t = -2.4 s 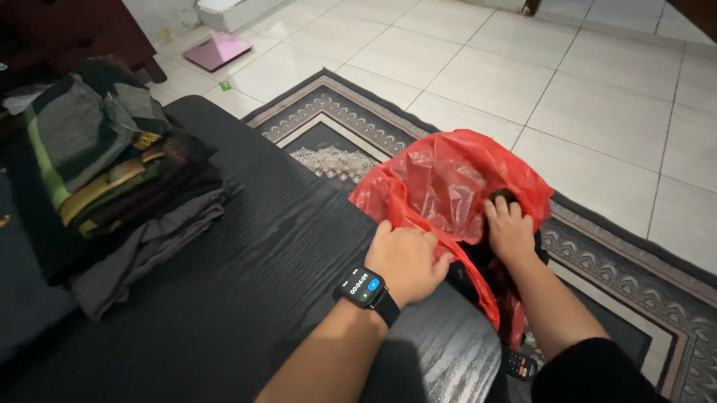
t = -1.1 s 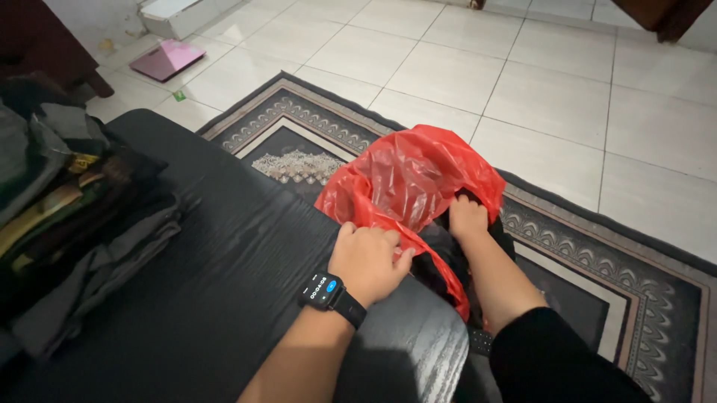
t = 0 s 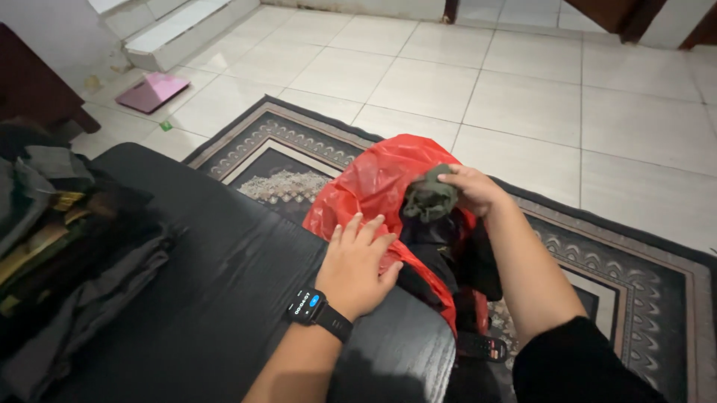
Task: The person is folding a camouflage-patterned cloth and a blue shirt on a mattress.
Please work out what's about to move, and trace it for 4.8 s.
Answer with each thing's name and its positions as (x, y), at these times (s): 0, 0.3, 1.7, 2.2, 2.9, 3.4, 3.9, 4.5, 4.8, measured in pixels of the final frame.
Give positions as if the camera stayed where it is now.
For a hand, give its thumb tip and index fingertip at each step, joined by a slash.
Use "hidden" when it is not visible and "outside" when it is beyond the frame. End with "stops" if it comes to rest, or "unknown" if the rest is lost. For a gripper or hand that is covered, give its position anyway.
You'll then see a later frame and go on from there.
navy blue shirt with grey print: hidden hidden (131, 202) outside outside (165, 339) (152, 374) (124, 328) (128, 322)
dark olive green cloth: (430, 196) (424, 222) hidden hidden hidden hidden hidden hidden hidden
left hand: (398, 267)/(391, 234) (396, 268)/(389, 235) (12, 321)/(12, 290) outside outside outside outside outside outside
right hand: (440, 176)/(432, 172) (437, 206)/(426, 197) outside (81, 316)/(110, 295) (28, 364)/(12, 362) (253, 135)/(243, 105) (126, 345)/(126, 298) (187, 25)/(123, 26) (203, 23)/(163, 30)

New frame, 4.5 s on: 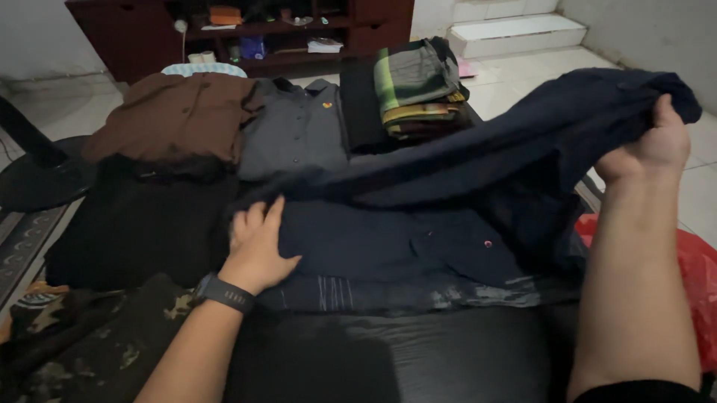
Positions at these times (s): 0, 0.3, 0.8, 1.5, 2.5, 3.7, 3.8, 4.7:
navy blue shirt with grey print: (448, 213) (461, 212) (439, 237) (445, 179) (362, 182) (335, 113) (345, 135) (386, 301)
left hand: (295, 262)/(285, 199) (304, 246)/(246, 179) (299, 185)/(307, 171) (273, 184)/(247, 143) (220, 139)/(199, 95) (186, 340)/(204, 310) (116, 388)/(145, 356) (337, 317)/(345, 271)
right hand: (670, 91)/(629, 68) (688, 96)/(659, 85) (526, 158)/(565, 95) (514, 33)/(502, 25) (539, 36)/(523, 19) unknown

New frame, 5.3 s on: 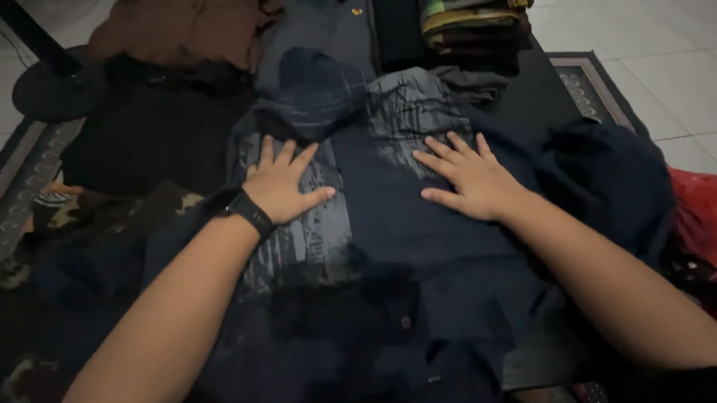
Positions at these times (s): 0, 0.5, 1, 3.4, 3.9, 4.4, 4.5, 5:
navy blue shirt with grey print: (375, 229) (396, 215) (405, 172) (469, 147) (473, 135) (476, 134) stops
left hand: (331, 194)/(314, 145) (307, 302)/(303, 281) (219, 208)/(243, 192) unknown
right hand: (425, 198)/(417, 154) (539, 310)/(505, 266) (586, 106)/(561, 98) (347, 90)/(341, 33) (350, 155)/(359, 135) (356, 111)/(351, 117) (347, 120)/(346, 110) (343, 110)/(358, 76)

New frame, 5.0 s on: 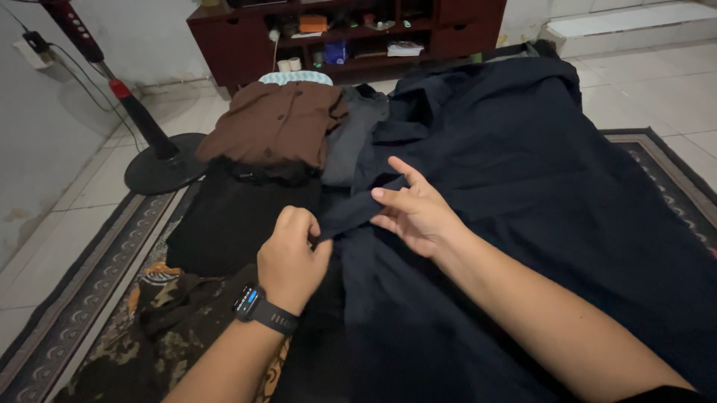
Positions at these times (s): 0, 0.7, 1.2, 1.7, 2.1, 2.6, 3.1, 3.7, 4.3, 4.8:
navy blue shirt with grey print: (510, 218) (514, 218) (514, 219) (502, 219) (497, 217) (493, 222) (490, 221) (488, 237) (464, 264) (462, 257)
left hand: (327, 238)/(312, 231) (337, 253)/(328, 242) (348, 244)/(337, 240) (324, 225)/(333, 230) (328, 223)/(333, 242) (354, 260)/(351, 224) (354, 254)/(345, 251) (301, 216)/(287, 213) outside (284, 392)/(290, 389)
right hand: (378, 192)/(392, 160) (391, 186)/(405, 150) (383, 194)/(391, 156) (360, 224)/(354, 191) (344, 272)/(340, 234) (367, 213)/(363, 226) (381, 201)/(379, 201) (382, 197)/(371, 186) outside outside

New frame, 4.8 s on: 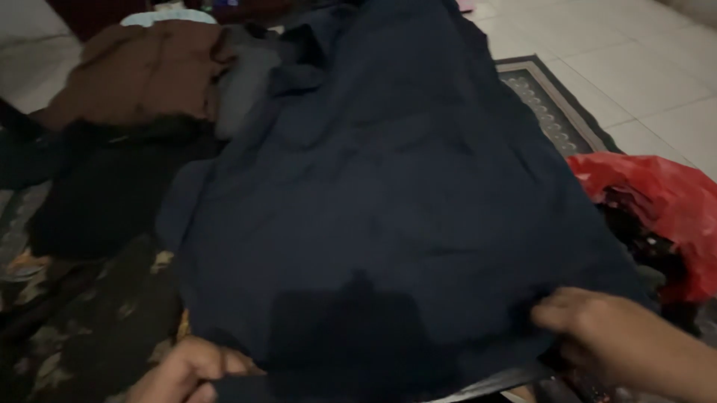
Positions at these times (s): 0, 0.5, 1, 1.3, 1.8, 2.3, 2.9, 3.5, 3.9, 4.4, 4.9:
navy blue shirt with grey print: (392, 207) (385, 170) (402, 150) (374, 162) (374, 181) (396, 181) (365, 181) (366, 169) (371, 168) (374, 164) (382, 162)
left hand: (218, 385)/(225, 379) (226, 244)/(236, 250) (239, 233)/(222, 217) (202, 254)/(198, 227) (196, 295)/(196, 258) (296, 268)/(293, 232) (231, 285)/(206, 262) (224, 292)/(216, 237) (215, 315)/(226, 302) (411, 310)/(432, 263) (463, 219)/(471, 203)

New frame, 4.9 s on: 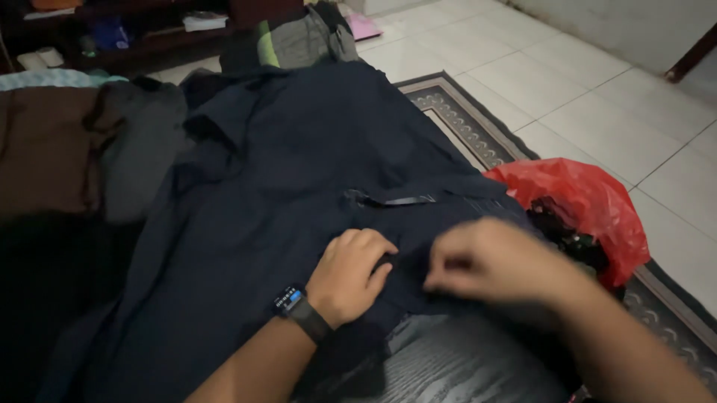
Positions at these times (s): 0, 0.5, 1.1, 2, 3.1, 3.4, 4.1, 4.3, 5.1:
navy blue shirt with grey print: (297, 224) (301, 230) (321, 216) stops
left hand: (390, 264)/(394, 247) (415, 290)/(407, 254) (389, 260)/(398, 252) (399, 264)/(401, 259) (400, 257)/(403, 248) (396, 253)/(402, 244) (399, 259)/(405, 246) (397, 257)/(404, 245) (396, 252)/(403, 241)
right hand: (437, 285)/(438, 270) (476, 259)/(464, 251) (417, 269)/(409, 251) (409, 273)/(414, 257) (415, 266)/(404, 251) (412, 263)/(408, 251) (410, 261)/(404, 248) (409, 263)/(403, 248) (410, 256)/(410, 238)

